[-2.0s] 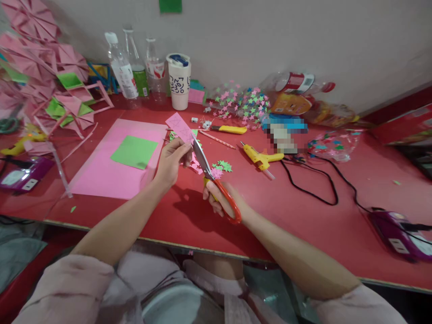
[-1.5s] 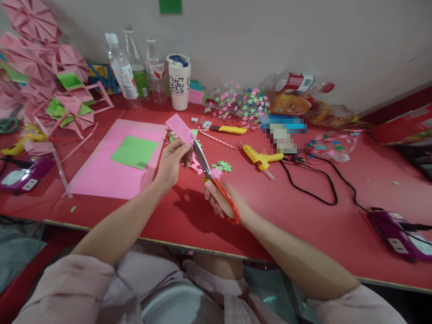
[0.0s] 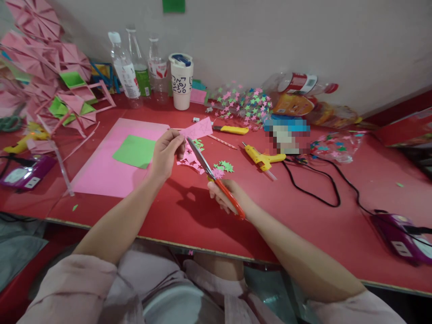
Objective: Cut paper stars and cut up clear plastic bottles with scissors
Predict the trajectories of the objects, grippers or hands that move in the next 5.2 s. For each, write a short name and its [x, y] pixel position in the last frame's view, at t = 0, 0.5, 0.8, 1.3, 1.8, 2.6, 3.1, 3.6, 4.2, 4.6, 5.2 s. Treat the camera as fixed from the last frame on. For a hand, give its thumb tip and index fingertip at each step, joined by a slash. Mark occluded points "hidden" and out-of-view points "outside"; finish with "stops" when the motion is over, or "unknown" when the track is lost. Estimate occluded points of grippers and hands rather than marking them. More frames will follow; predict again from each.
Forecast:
small pink paper strip: [198, 129] [200, 136] [200, 136] [200, 136] [201, 137] [199, 126] [200, 125] [199, 125] [201, 127] [203, 133] [204, 146]
left hand: [183, 137]/[181, 142] [183, 139]/[181, 145] [184, 139]/[181, 144] [185, 138]/[181, 145] [184, 137]/[182, 144] [186, 140]/[183, 148] [190, 142]/[186, 149] [189, 142]/[186, 149] [189, 143]/[184, 151] [185, 141]/[181, 148] [189, 140]/[184, 148]

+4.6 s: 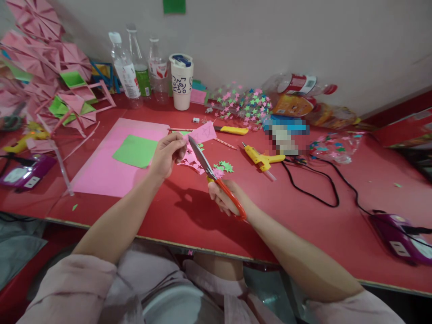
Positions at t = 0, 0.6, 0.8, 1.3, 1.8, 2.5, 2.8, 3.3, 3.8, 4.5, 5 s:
small pink paper strip: [203, 133] [204, 146] [193, 154] [189, 154] [189, 154] [189, 155] [189, 155] [189, 155] [189, 155] [189, 154] [205, 146]

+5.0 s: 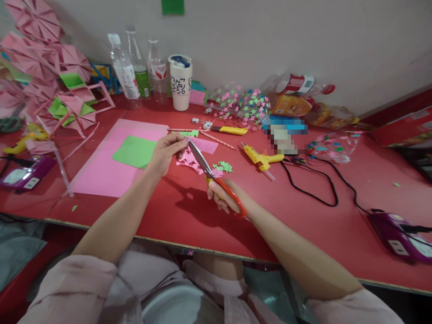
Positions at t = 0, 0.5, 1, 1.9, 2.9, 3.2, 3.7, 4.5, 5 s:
scissors with red and yellow handles: [213, 176] [213, 176] [212, 178] [247, 155] [248, 155] [245, 158] [229, 164] [215, 176] [215, 176]
small pink paper strip: [205, 146] [205, 148] [205, 146] [216, 162] [219, 161] [215, 163] [193, 143] [179, 132] [182, 135]
left hand: [187, 141]/[185, 146] [188, 143]/[186, 146] [189, 143]/[187, 147] [204, 158]/[199, 164] [212, 164]/[208, 167] [214, 162]/[209, 166] [199, 146]/[201, 155] [188, 134]/[189, 147] [187, 138]/[189, 152]
right hand: [207, 179]/[212, 197] [205, 179]/[213, 197] [203, 180]/[213, 198] [228, 164]/[235, 171] [229, 163]/[237, 173] [225, 166]/[232, 175] [217, 168]/[223, 181] [204, 184]/[215, 190] [207, 179]/[215, 192]

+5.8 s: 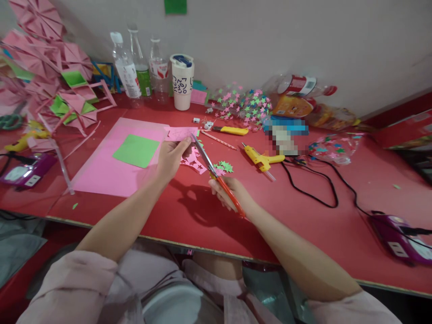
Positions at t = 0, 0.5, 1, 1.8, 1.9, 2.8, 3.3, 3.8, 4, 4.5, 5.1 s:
small pink paper strip: [183, 134] [182, 134] [180, 135] [183, 135] [180, 136] [179, 136] [188, 138] [193, 141] stops
left hand: [189, 137]/[189, 151] [190, 137]/[189, 150] [184, 136]/[185, 146] [188, 136]/[188, 143] [187, 136]/[188, 143] [187, 137]/[187, 143] [194, 137]/[194, 151] [198, 140]/[196, 155] stops

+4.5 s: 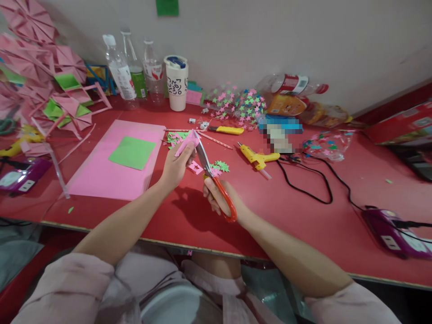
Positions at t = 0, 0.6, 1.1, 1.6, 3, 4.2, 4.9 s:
small pink paper strip: [188, 141] [187, 140] [183, 137] [176, 131] [176, 128] stops
left hand: [194, 141]/[192, 157] [192, 139]/[190, 155] [179, 132]/[179, 139] [180, 132]/[181, 140] [185, 139]/[184, 144] stops

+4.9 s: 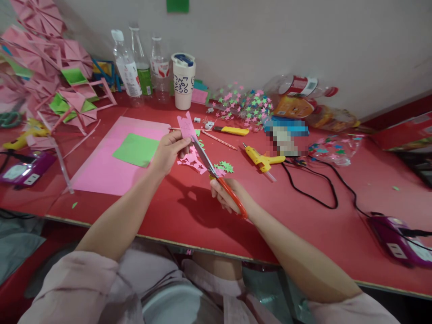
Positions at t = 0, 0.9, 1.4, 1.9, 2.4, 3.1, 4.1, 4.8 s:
left hand: [190, 138]/[189, 144] [188, 136]/[187, 144] [190, 138]/[188, 145] [187, 139]/[185, 146] [187, 139]/[185, 145] [198, 139]/[196, 150] [188, 136]/[186, 144] [186, 132]/[186, 140]

